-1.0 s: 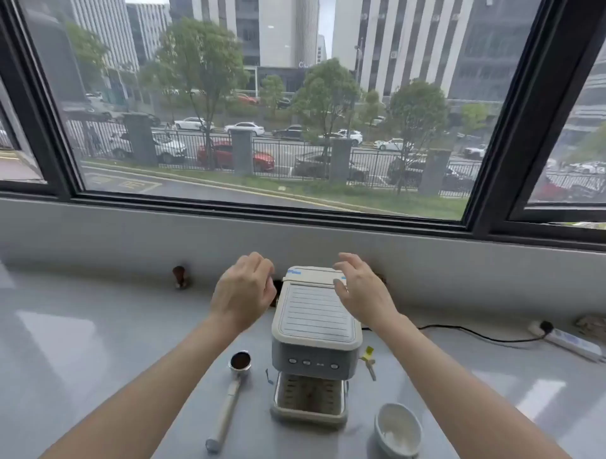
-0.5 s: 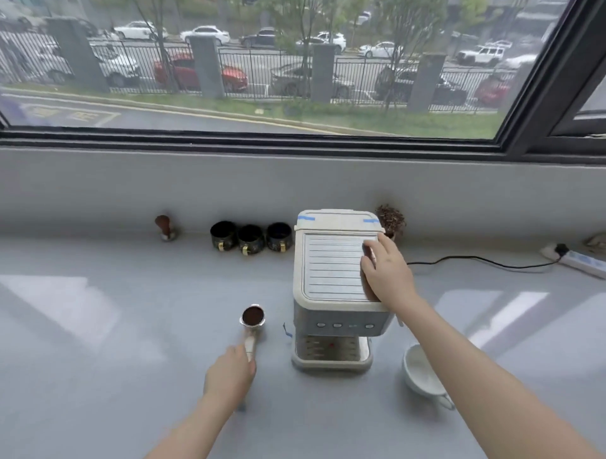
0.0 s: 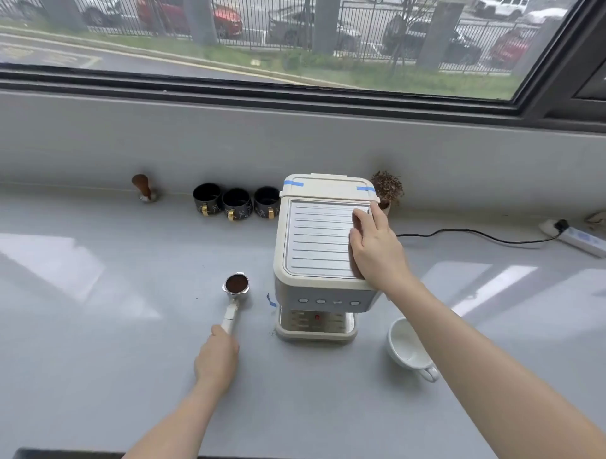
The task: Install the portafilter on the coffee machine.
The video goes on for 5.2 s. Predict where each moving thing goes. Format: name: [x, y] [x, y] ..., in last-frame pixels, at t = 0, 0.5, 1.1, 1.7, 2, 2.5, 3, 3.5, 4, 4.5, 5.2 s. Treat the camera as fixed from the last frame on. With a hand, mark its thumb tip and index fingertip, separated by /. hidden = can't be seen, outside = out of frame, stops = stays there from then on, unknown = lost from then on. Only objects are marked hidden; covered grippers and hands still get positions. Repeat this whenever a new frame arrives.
portafilter with cream handle: [230, 314] [255, 341] [293, 335] [278, 328] [287, 332] [282, 334] [289, 319] [278, 315] [285, 320] [304, 325] [318, 335]
left hand: [225, 343]/[222, 343] [249, 362]/[237, 372] [287, 350]/[277, 356] [277, 333]/[264, 340] [283, 339]/[269, 348] [277, 344]/[265, 352] [290, 321]/[280, 326] [283, 318]/[275, 320] [288, 326]/[283, 325] [312, 339]/[304, 347] [337, 344]/[326, 354]
right hand: [355, 226]/[353, 211] [343, 231]/[356, 209] stops

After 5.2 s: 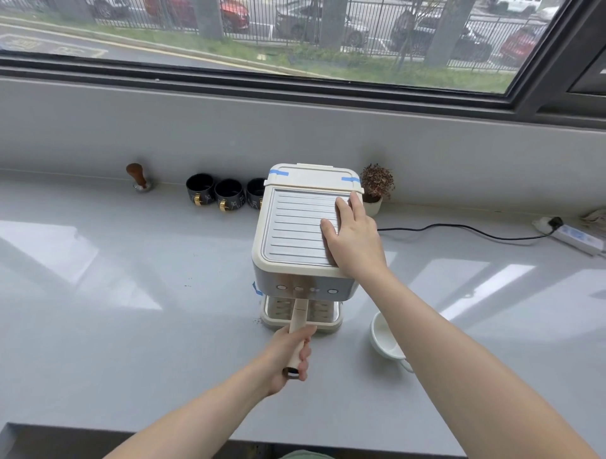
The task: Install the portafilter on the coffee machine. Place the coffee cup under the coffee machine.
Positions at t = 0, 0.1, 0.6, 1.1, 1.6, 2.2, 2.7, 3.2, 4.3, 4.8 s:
white coffee cup: [389, 339] [389, 339] [389, 339] [389, 339] [397, 336] [332, 325] [297, 307] [303, 304] [300, 308] [300, 308]
left hand: [315, 330]/[304, 339] [314, 330]/[304, 340] [315, 327]/[308, 340] [239, 257]/[246, 241] [271, 253]/[283, 236] [270, 253]/[283, 237] [269, 253]/[282, 237] [268, 252]/[282, 238] [274, 294]/[269, 248] [274, 294]/[269, 248]
right hand: [326, 217]/[340, 197] [326, 217]/[341, 197] [327, 217]/[342, 196] [375, 242]/[370, 229] [404, 353]/[410, 366] [348, 340]/[351, 353] [319, 306]/[320, 317] [329, 303]/[331, 309] [314, 289]/[349, 256] [312, 288]/[348, 256]

